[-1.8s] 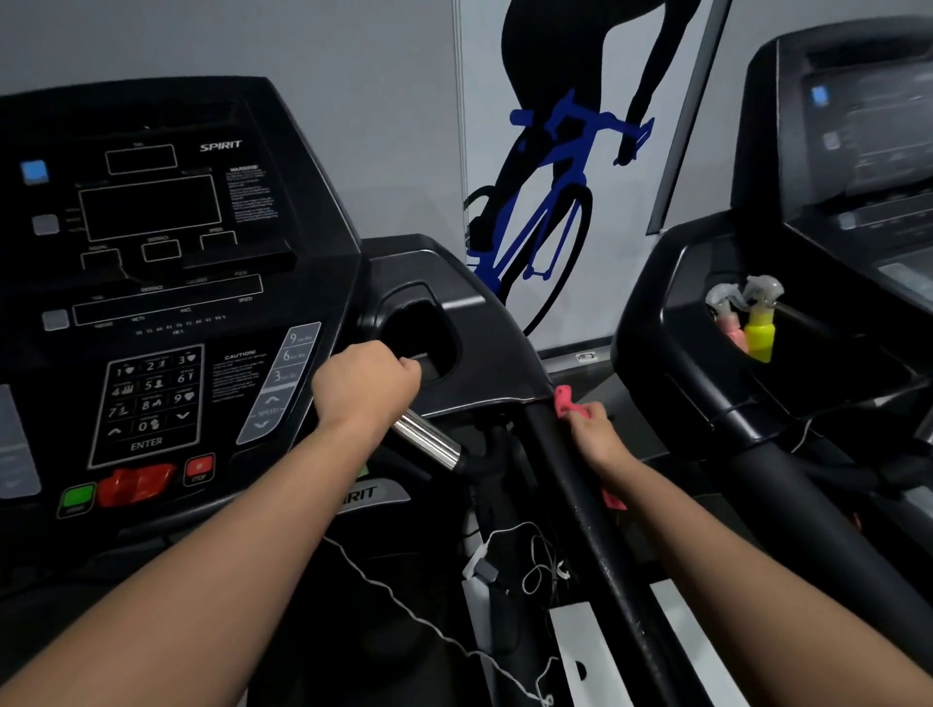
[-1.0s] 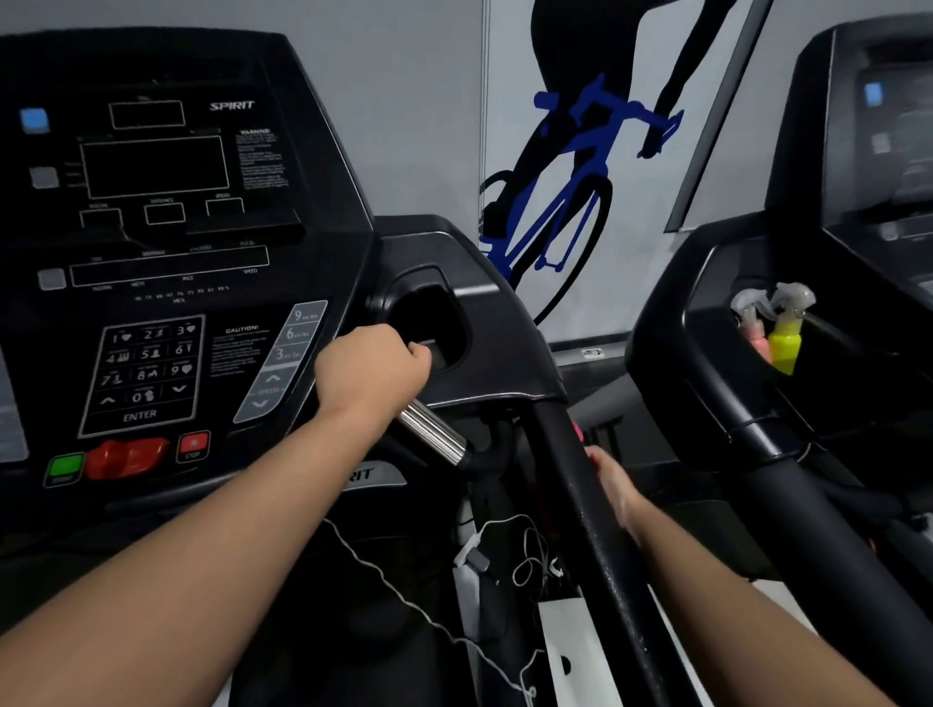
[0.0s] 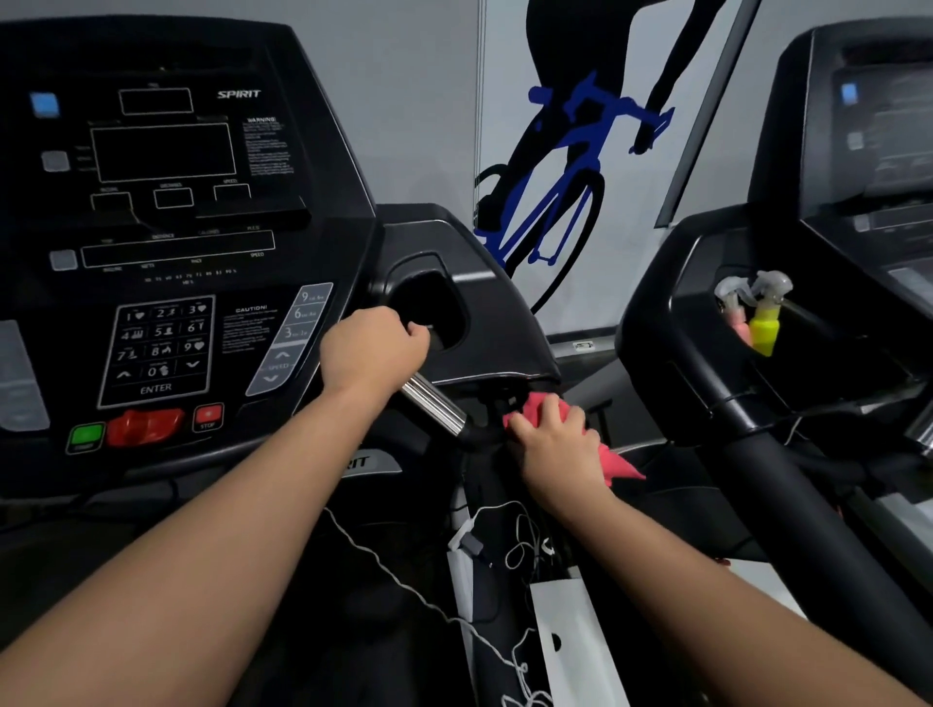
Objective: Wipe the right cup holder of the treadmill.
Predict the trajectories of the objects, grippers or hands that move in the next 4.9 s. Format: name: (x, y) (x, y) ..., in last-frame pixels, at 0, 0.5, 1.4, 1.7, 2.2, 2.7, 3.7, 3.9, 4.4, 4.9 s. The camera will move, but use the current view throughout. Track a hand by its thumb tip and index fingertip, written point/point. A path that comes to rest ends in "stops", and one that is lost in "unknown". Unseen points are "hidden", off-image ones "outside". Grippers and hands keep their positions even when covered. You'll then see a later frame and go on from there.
pink cleaning cloth: (551, 414) (569, 422) (525, 483) (576, 419) (581, 436) (553, 401) (549, 406) (555, 435) (558, 398) (542, 397)
right hand: (526, 441)/(516, 415) (510, 432)/(510, 409) (555, 433)/(547, 456) (565, 386)/(535, 412) (558, 418)/(538, 446) (550, 443)/(545, 395) (527, 437)/(519, 406) (534, 474)/(521, 423) (558, 398)/(538, 398) (518, 397)/(543, 366)

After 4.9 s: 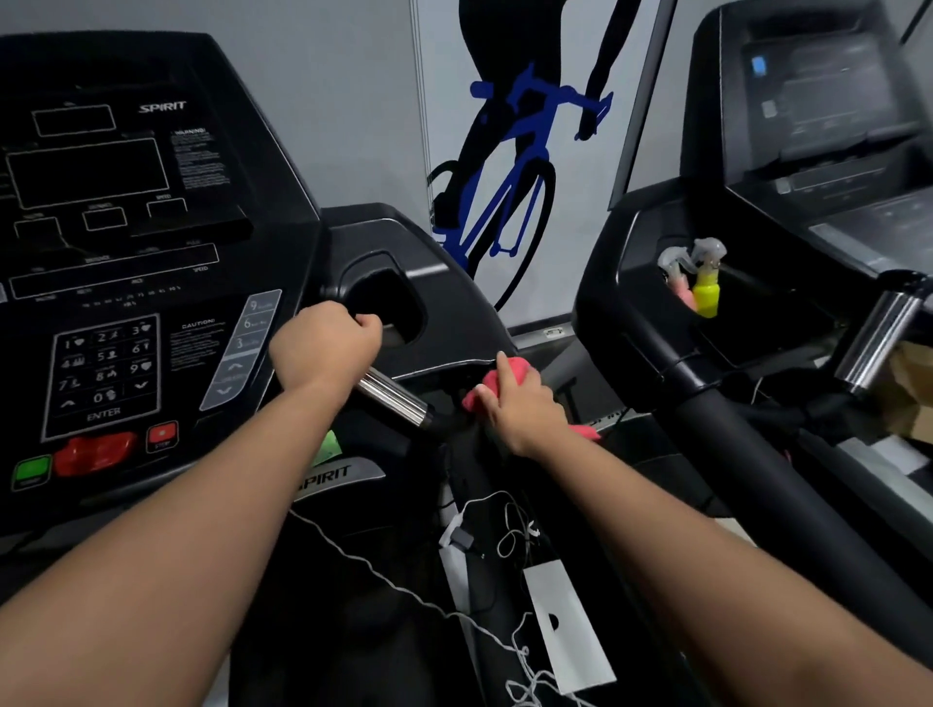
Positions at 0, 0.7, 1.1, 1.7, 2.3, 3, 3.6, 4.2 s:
pink cleaning cloth: (503, 380) (503, 381) (520, 428) (512, 409) (504, 375) (553, 424) (549, 430) (539, 412)
right hand: (479, 383)/(501, 351) (481, 389)/(516, 386) (506, 461)/(542, 403) (491, 450)/(536, 409) (491, 375)/(498, 388) (519, 367)/(501, 390) (524, 440)/(510, 445) (503, 400)/(499, 369)

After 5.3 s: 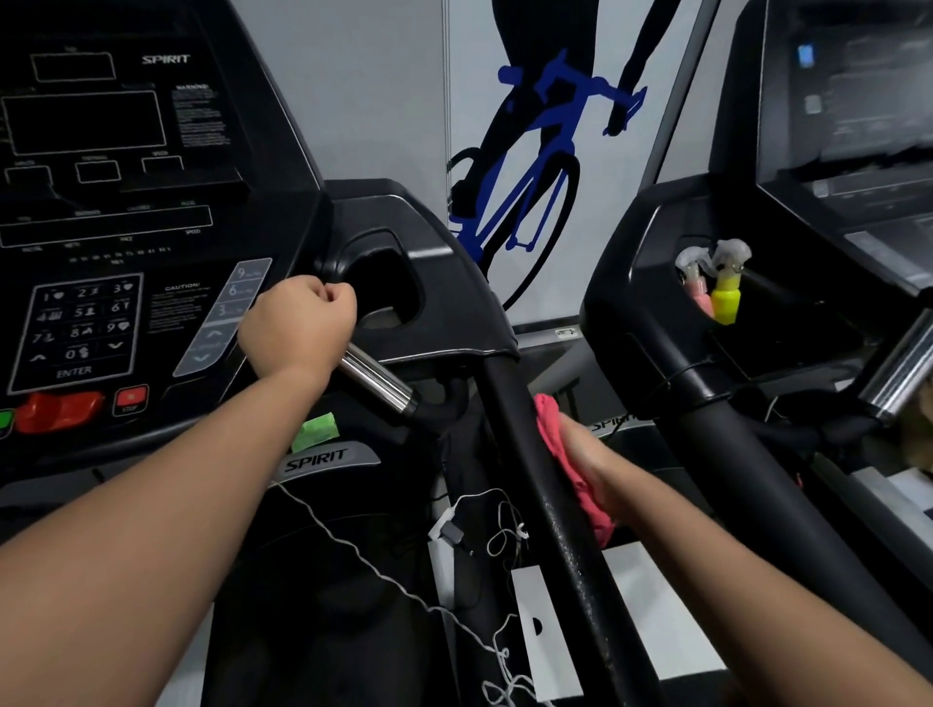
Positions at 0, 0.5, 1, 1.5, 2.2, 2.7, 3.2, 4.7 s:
pink cleaning cloth: (566, 461) (532, 395) (559, 449) (544, 459) (520, 430) (506, 397) (513, 421) (534, 435)
right hand: (552, 395)/(531, 403) (520, 365)/(478, 391) (535, 370)/(521, 401) (475, 459)/(472, 412) (513, 419)/(512, 379) (485, 432)/(510, 365) (495, 466)/(507, 386) (511, 489)/(523, 404)

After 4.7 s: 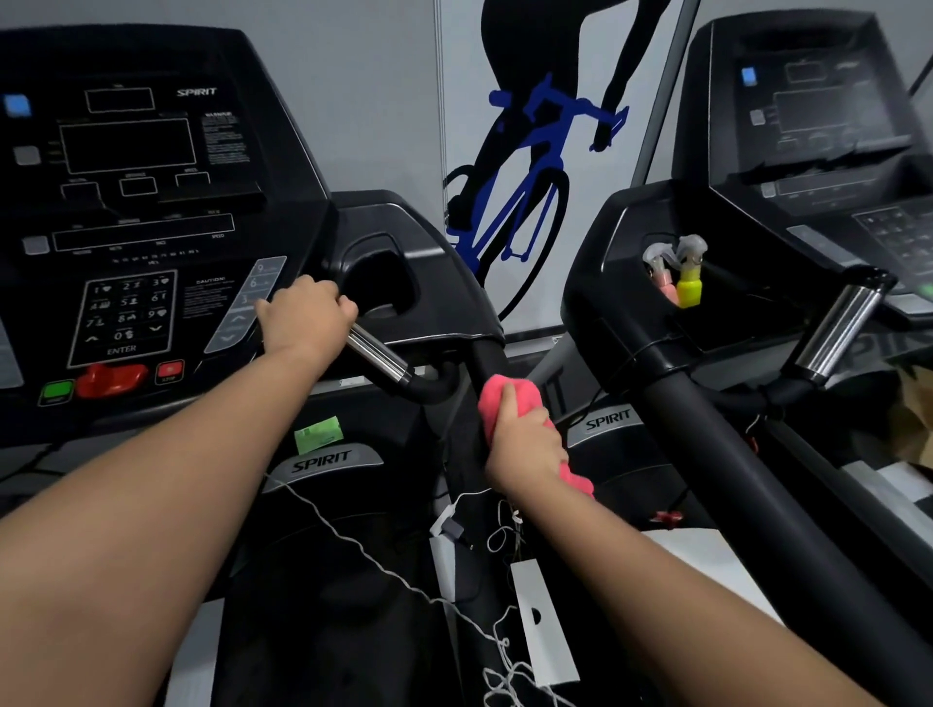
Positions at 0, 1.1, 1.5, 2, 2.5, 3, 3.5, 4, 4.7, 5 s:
pink cleaning cloth: (516, 407) (515, 413) (513, 422) (555, 466) (508, 429) (510, 423) (514, 439) (511, 432) stops
left hand: (336, 291)/(325, 308) (347, 295)/(320, 298) (345, 294)/(324, 300) (346, 296)/(326, 301) (342, 296)/(323, 299) (389, 344)/(367, 311) (410, 382)/(365, 335) (427, 370)/(383, 345) (419, 350)/(387, 360) (418, 352)/(391, 361)
right hand: (496, 454)/(506, 380) (510, 450)/(490, 388) (488, 446)/(518, 384) (534, 415)/(508, 453) (495, 493)/(522, 407) (490, 468)/(538, 407) (496, 481)/(543, 431) (495, 478)/(535, 414) (492, 475)/(537, 418) (488, 453)/(521, 408)

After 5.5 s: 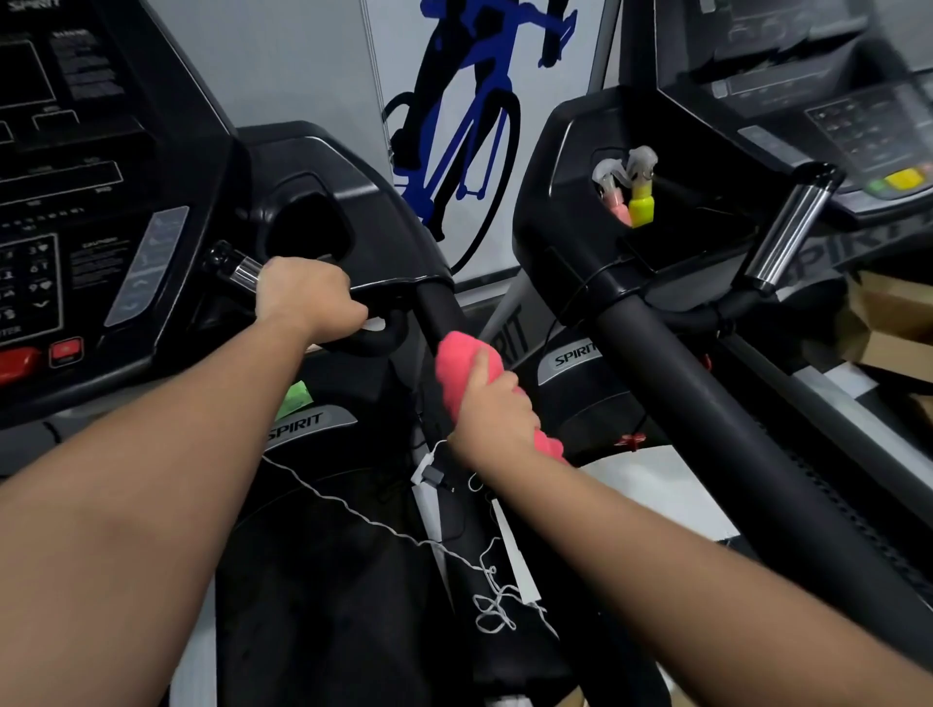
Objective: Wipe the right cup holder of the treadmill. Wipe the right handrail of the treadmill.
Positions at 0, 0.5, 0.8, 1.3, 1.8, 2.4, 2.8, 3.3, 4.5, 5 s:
pink cleaning cloth: (466, 372) (493, 423) (475, 406) (494, 411) (486, 438) (487, 434) (522, 454) (526, 474) (512, 464) (513, 456)
left hand: (354, 300)/(331, 311) (353, 294)/(329, 311) (354, 293)/(328, 311) (346, 296)/(328, 311) (353, 290)/(327, 311) (456, 257)/(468, 270) (517, 367)/(523, 376) (516, 364)/(527, 377) (512, 394)/(440, 347) (492, 406)/(444, 352)
right hand: (467, 428)/(485, 348) (470, 457)/(513, 382) (480, 462)/(489, 375) (459, 427)/(497, 385) (481, 494)/(502, 389) (474, 488)/(501, 389) (482, 475)/(527, 444) (494, 506)/(525, 435) (487, 512)/(515, 430) (487, 509)/(536, 451)

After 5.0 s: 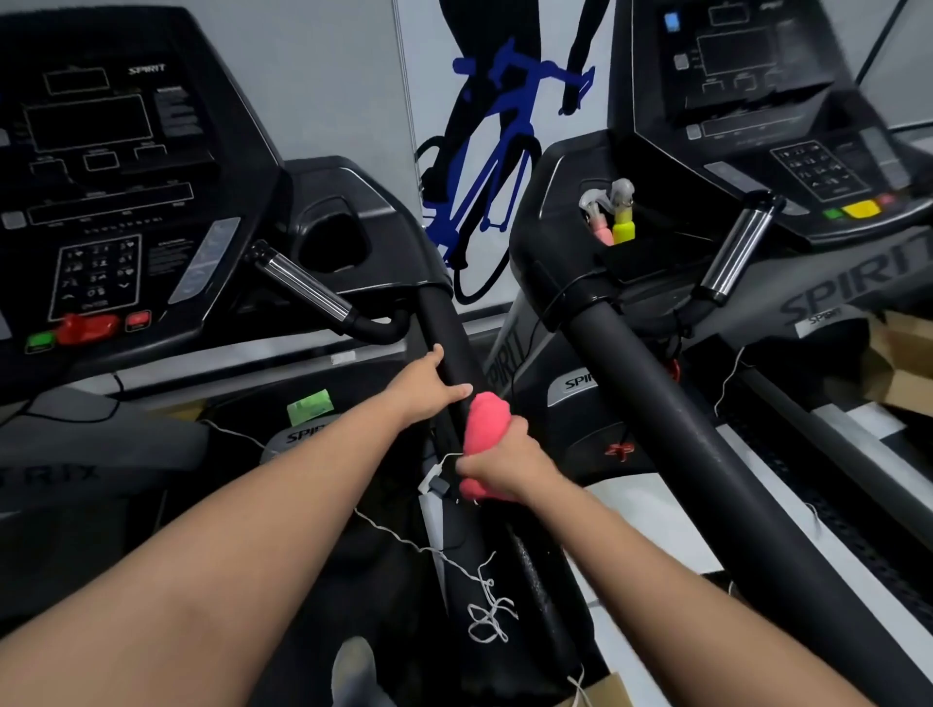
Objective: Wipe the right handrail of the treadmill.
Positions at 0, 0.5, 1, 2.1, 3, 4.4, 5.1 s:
pink cleaning cloth: (485, 430) (515, 454) (474, 419) (523, 464) (493, 444) (495, 461) (509, 492)
left hand: (470, 386)/(435, 341) (471, 384)/(433, 337) (469, 382)/(436, 338) (458, 378)/(435, 337) (457, 376)/(434, 333) (462, 382)/(437, 345) (516, 433)/(504, 459)
right hand: (457, 469)/(509, 430) (487, 430)/(463, 447) (462, 473)/(497, 402) (490, 429)/(470, 468) (459, 468)/(502, 426) (470, 498)/(518, 449) (478, 528)/(526, 480)

